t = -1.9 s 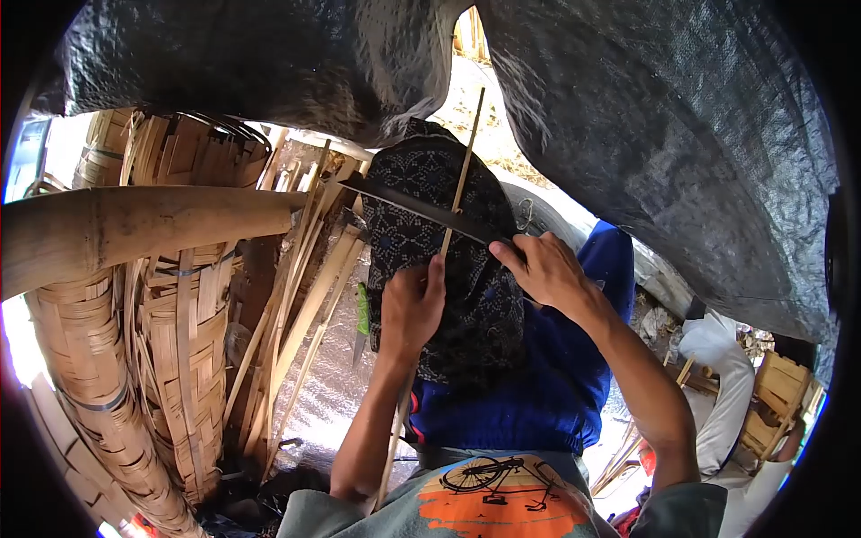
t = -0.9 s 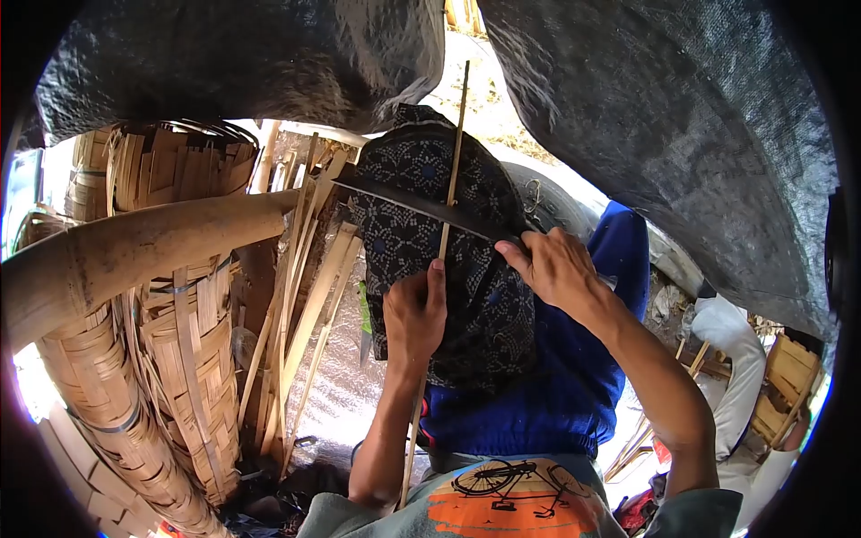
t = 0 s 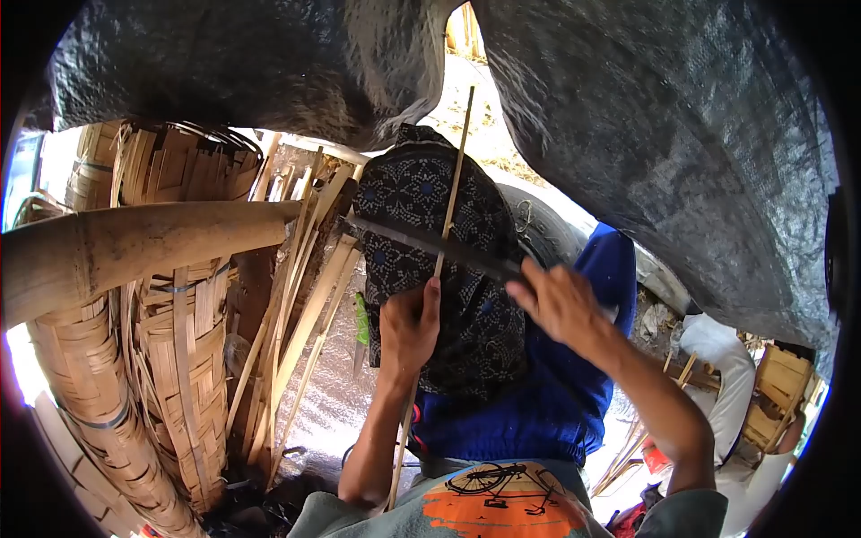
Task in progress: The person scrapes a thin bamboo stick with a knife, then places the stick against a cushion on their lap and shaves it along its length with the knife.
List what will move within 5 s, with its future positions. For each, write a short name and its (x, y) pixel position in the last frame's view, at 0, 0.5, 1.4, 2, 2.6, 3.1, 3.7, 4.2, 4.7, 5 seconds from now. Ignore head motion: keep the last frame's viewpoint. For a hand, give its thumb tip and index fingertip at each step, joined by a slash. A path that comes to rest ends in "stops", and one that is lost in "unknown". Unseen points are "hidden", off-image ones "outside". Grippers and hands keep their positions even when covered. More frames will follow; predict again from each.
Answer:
thin bamboo stick: (439, 269) (432, 269) (423, 268) (430, 277) (430, 269) (428, 273) (427, 274) (422, 274) stops
long dark-bladed knife: (461, 253) (483, 235) (467, 244) (470, 249) (466, 229) (466, 223) (487, 188) (472, 206) (456, 265) (451, 257)
left hand: (433, 276)/(427, 314) (426, 274)/(426, 315) (415, 272)/(414, 315) (420, 281)/(418, 319) (424, 278)/(421, 319) (422, 276)/(416, 317) (420, 280)/(414, 321) (414, 282)/(418, 315) (416, 272)/(421, 308) (413, 271)/(422, 309)
right hand: (511, 280)/(534, 270) (511, 302)/(520, 269) (536, 287)/(543, 259) (534, 277)/(559, 274) (526, 271)/(555, 268) (521, 261)/(547, 266) (524, 234)/(550, 244) (528, 246)/(545, 252) (525, 298)/(550, 292) (518, 284)/(544, 279)

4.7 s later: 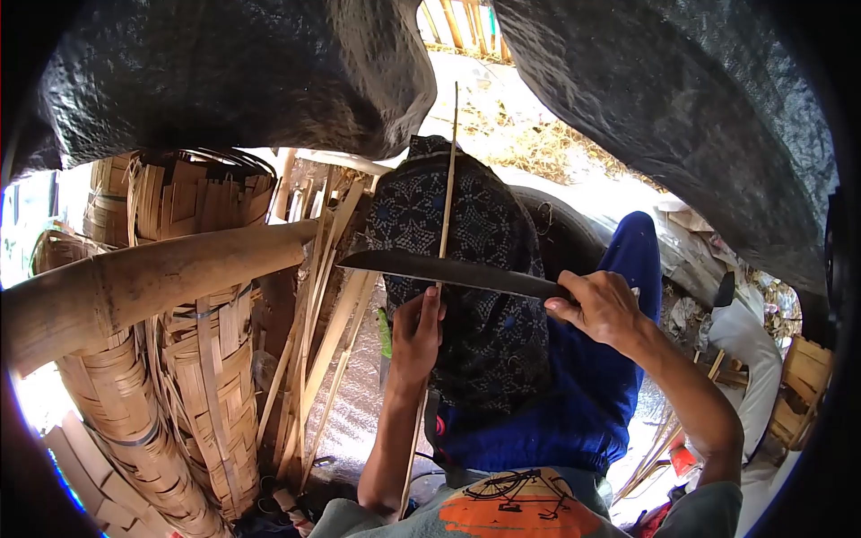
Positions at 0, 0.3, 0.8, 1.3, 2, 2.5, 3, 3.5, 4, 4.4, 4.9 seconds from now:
thin bamboo stick: (439, 286) (436, 282) (436, 288) (444, 291) (453, 307) stops
long dark-bladed knife: (474, 276) (468, 268) (478, 231) (469, 256) (509, 192) (527, 173) (515, 178) (506, 201) (496, 229) (506, 202) (522, 200)
left hand: (431, 287)/(440, 321) (429, 286)/(440, 323) (425, 289)/(439, 326) (438, 305)/(445, 340) (446, 325)/(449, 349) (442, 320)/(440, 328) (446, 321)/(445, 324) stops
right hand: (545, 306)/(571, 297) (538, 291)/(566, 284) (540, 255)/(565, 270) (540, 268)/(564, 277) (554, 233)/(575, 240) (570, 207)/(575, 204) (561, 215)/(578, 228) (554, 223)/(575, 239) (550, 243)/(570, 255) (553, 237)/(576, 252) (567, 234)/(584, 250)

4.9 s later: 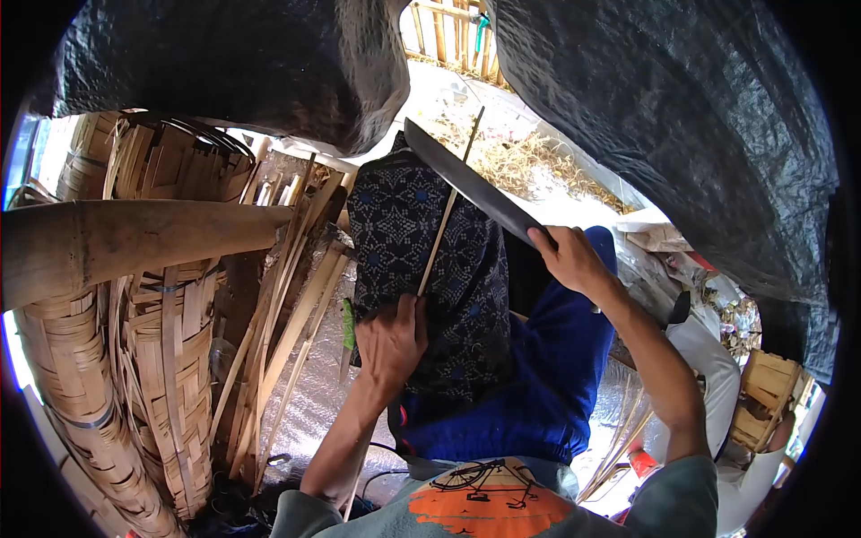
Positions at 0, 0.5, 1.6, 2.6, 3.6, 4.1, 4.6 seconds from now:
long dark-bladed knife: (492, 202) (503, 206) (505, 200) (503, 215) (490, 239) (487, 231) (457, 247)
right hand: (532, 235)/(547, 252) (541, 235)/(556, 246) (540, 230)/(553, 248) (542, 244)/(558, 261) (541, 268)/(557, 281) (516, 295)/(516, 266) (513, 287)/(529, 282)

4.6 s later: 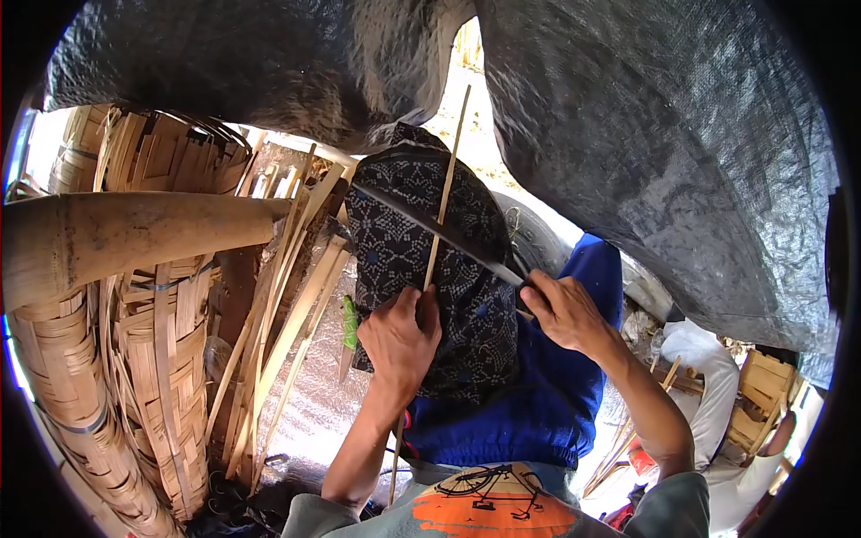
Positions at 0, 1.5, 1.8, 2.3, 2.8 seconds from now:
thin bamboo stick: (428, 280) (435, 262) (441, 260) (436, 268) (443, 287)
long dark-bladed knife: (467, 249) (455, 221) (451, 220) (481, 205) (464, 224)
left hand: (427, 292)/(418, 307) (438, 256)/(425, 281) (449, 266)/(439, 287) (433, 274)/(423, 298) (445, 292)/(437, 307)
right hand: (523, 292)/(538, 286) (503, 257)/(521, 251) (495, 252)/(516, 246) (521, 252)/(536, 253) (502, 262)/(520, 261)

